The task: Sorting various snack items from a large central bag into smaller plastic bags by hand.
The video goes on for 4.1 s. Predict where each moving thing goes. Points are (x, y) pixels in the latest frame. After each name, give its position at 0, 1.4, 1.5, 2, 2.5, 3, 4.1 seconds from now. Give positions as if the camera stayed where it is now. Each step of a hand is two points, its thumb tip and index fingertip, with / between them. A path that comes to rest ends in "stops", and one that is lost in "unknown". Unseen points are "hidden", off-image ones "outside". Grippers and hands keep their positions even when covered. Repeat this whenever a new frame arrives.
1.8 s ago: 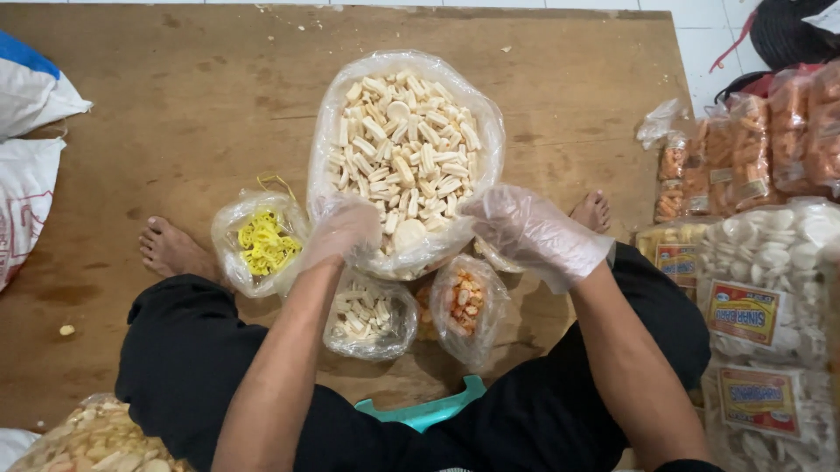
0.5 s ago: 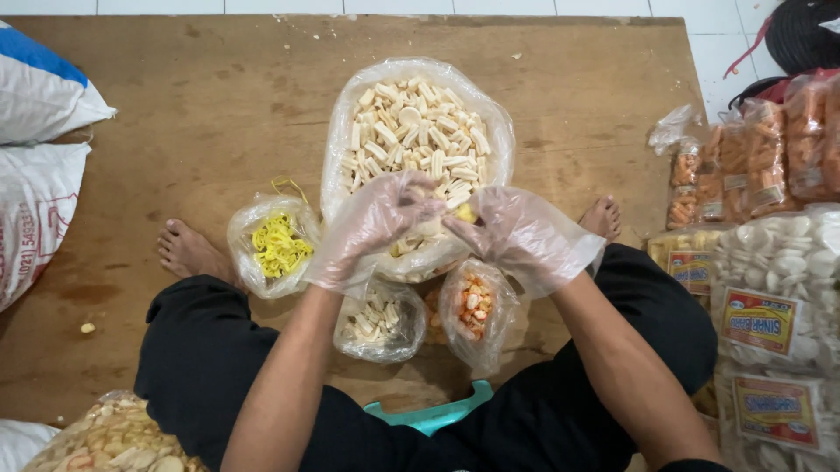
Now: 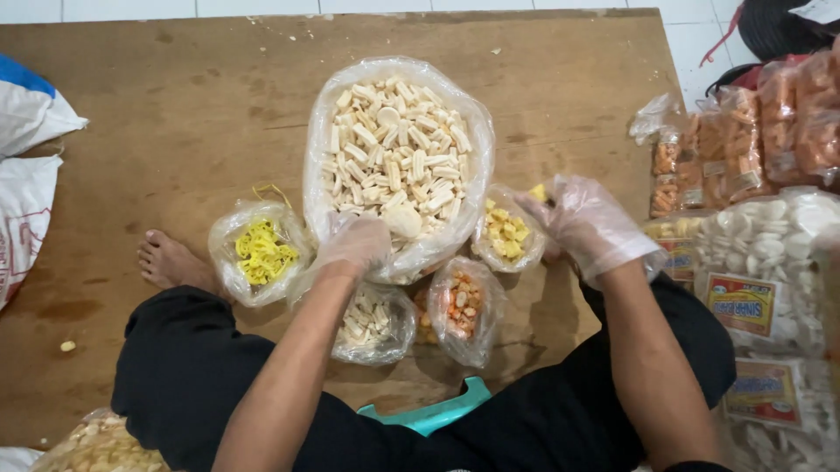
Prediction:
yellow snack piece: hidden (446, 202) (462, 198) (557, 200) hidden hidden hidden
left hand: (378, 256)/(397, 255) (383, 202)/(377, 215) (363, 219)/(362, 226) (359, 219)/(362, 223) (351, 224)/(355, 229) (353, 229)/(352, 237) (391, 228)/(383, 232)
right hand: (548, 232)/(526, 200) (454, 222)/(442, 218) (465, 224)/(473, 221) (535, 207)/(557, 204) (554, 257)/(571, 205) (497, 225)/(515, 211) (511, 202)/(543, 212)

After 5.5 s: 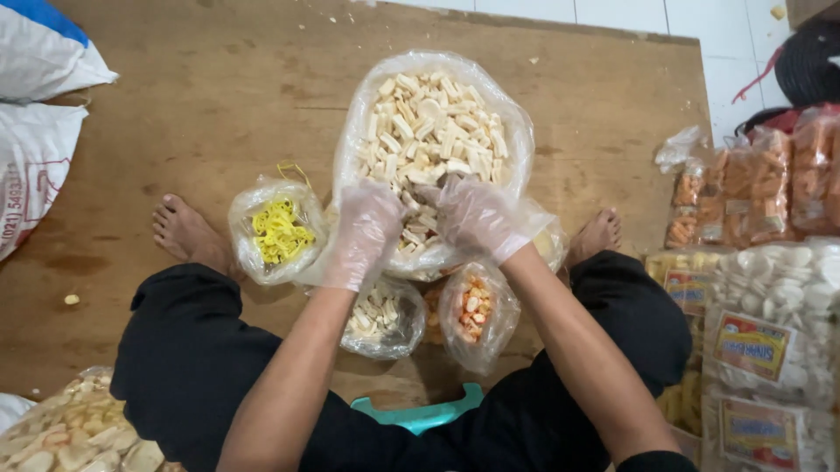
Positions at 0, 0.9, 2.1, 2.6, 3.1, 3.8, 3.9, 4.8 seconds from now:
yellow snack piece: hidden hidden (459, 201) (472, 200) (503, 178) hidden hidden hidden
left hand: (383, 213)/(385, 213) (399, 224)/(399, 205) (433, 217)/(438, 222) (459, 206)/(453, 204) (435, 217)/(432, 215) (438, 243)/(437, 243) (436, 242)/(434, 243) (439, 190)/(435, 207)
right hand: (460, 218)/(464, 209) (440, 224)/(429, 211) (451, 237)/(454, 183) (462, 209)/(453, 197) (491, 184)/(491, 189) (558, 212)/(573, 185) (552, 210)/(566, 183) (458, 218)/(465, 186)

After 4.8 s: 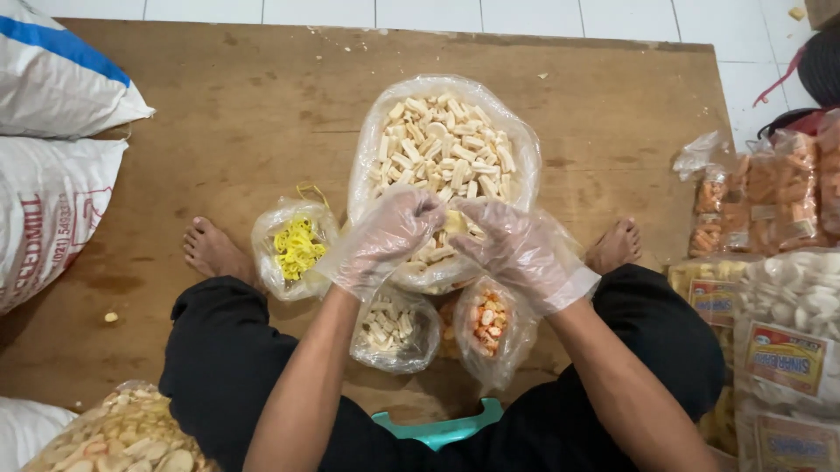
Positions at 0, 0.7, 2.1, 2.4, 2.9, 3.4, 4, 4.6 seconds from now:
yellow snack piece: (455, 220) (565, 220) hidden hidden hidden hidden hidden hidden
orange-red snack piece: hidden hidden hidden (437, 202) (426, 211) (476, 191) (541, 215) (533, 266)
left hand: (442, 209)/(439, 225) (463, 234)/(460, 238) (460, 218)/(454, 228) (430, 215)/(437, 219) (416, 226)/(428, 217) (428, 212)/(426, 223) (438, 253)/(433, 258) (442, 252)/(435, 257)
right hand: (462, 235)/(468, 204) (558, 231)/(562, 222) (464, 224)/(472, 205) (436, 224)/(446, 217) (426, 229)/(443, 233) (467, 197)/(490, 190) (530, 221)/(542, 236) (583, 238)/(627, 224)

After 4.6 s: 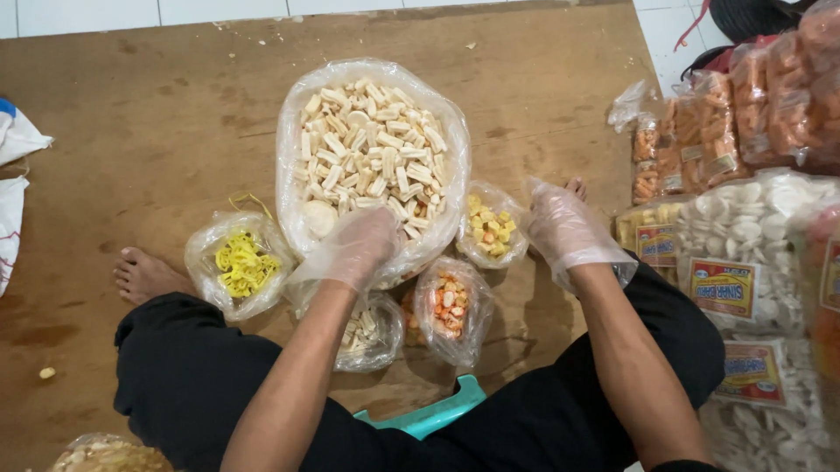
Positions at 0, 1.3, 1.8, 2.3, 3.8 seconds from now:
orange-red snack piece: hidden (419, 235) (421, 204) (415, 187) hidden
left hand: (391, 242)/(386, 247) (410, 244)/(399, 252) (420, 219)/(415, 227) (379, 176)/(393, 196) (430, 216)/(423, 229)
right hand: (531, 203)/(571, 183) (449, 190)/(447, 182) (445, 195)/(441, 172) (421, 214)/(412, 176) (443, 228)/(447, 239)

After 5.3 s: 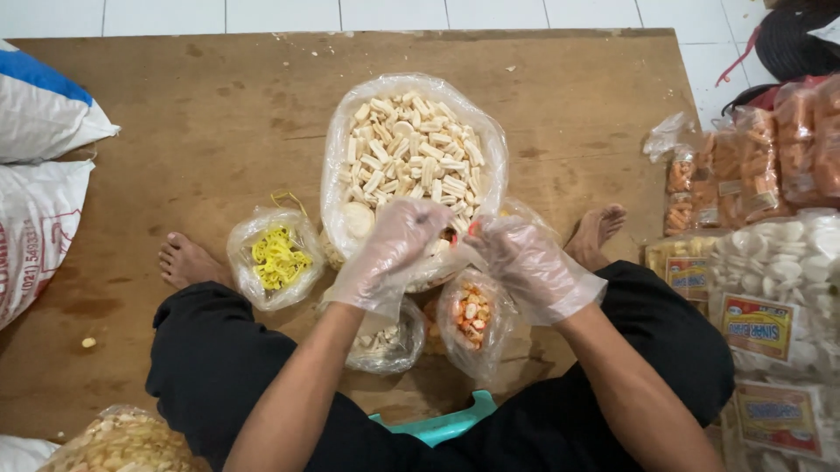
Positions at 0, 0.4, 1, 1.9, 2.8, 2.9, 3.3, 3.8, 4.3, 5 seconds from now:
orange-red snack piece: hidden hidden hidden hidden (448, 201) (450, 202) (467, 209) (485, 212) hidden hidden
left hand: (443, 223)/(452, 231) (423, 244)/(422, 247) (423, 260)/(417, 256) (385, 224)/(369, 228) (364, 225)/(340, 237) (361, 222)/(345, 237) (395, 226)/(383, 233) (364, 233)/(386, 233) (334, 219)/(361, 222) (339, 206)/(343, 221)
right hand: (501, 240)/(474, 234) (489, 309)/(505, 307) (516, 261)/(512, 247) (422, 247)/(433, 236) (449, 211)/(441, 201) (456, 207)/(441, 197) (469, 214)/(455, 214) (486, 220)/(469, 222) (499, 213)/(499, 215) (498, 230)/(488, 211)

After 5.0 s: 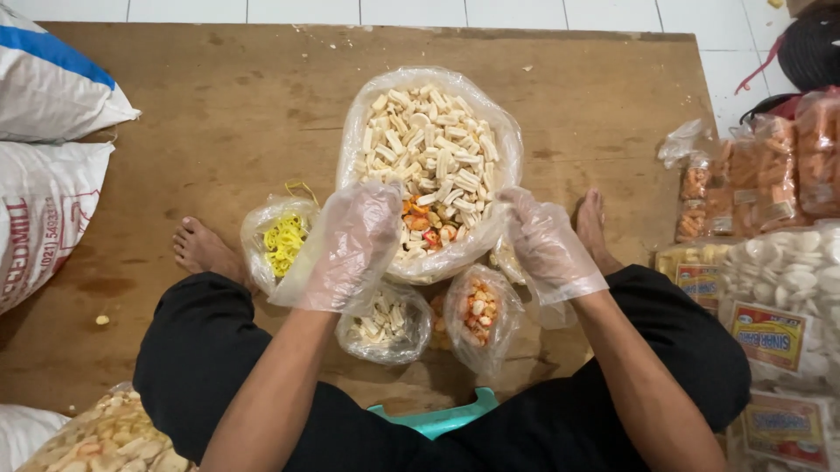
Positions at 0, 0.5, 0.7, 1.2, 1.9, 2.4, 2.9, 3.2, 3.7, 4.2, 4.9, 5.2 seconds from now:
left hand: (357, 188)/(360, 203) (381, 197)/(370, 213) (409, 209)/(397, 224) (443, 211)/(433, 225) (458, 227)/(453, 239) (411, 251)/(409, 265) (399, 254)/(397, 267) (406, 254)/(404, 266) (418, 251)/(412, 263) (410, 216)/(414, 203) (434, 218)/(440, 222) (458, 216)/(450, 221)
right hand: (511, 222)/(502, 203) (497, 296)/(473, 289) (503, 307)/(485, 302) (535, 283)/(520, 276) (472, 276)/(462, 272) (427, 262)/(412, 232) (405, 271)/(409, 267) (420, 265)/(420, 256) (455, 267)/(453, 258) (483, 268)/(476, 256) (511, 293)/(499, 283) (495, 257)/(481, 243)

